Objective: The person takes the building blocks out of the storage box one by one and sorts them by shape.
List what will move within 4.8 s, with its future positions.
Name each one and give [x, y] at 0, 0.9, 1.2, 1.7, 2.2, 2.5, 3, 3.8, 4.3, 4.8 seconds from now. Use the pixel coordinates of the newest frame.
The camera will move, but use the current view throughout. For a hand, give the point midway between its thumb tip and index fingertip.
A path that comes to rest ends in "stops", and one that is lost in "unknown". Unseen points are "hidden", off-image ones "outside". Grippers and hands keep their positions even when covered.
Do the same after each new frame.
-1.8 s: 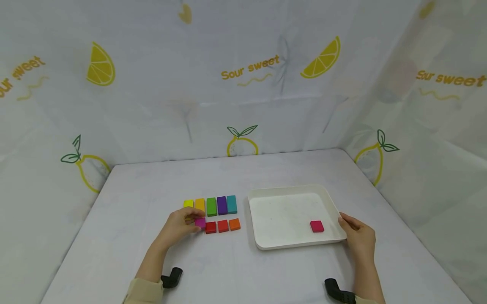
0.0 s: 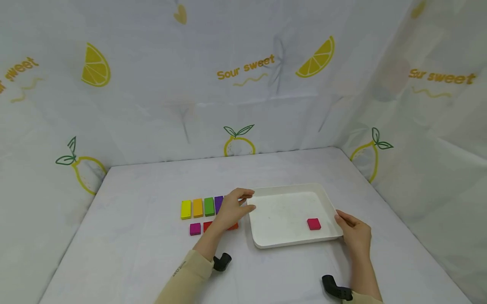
pink square block: [314, 224] [314, 224] [315, 224] [315, 225] [315, 221] [308, 210] [273, 200] [197, 213] [181, 227] [181, 229]
left hand: [261, 201] [325, 222] [325, 222] [323, 225] [323, 221] [317, 211] [280, 200] [204, 213] [188, 226] [188, 227]

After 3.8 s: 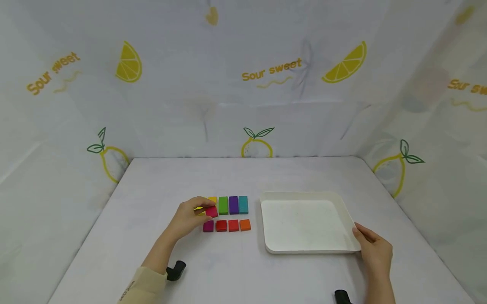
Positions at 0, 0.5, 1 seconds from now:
pink square block: [212, 211] [195, 223] [195, 225]
left hand: [219, 212] [203, 223] [202, 224]

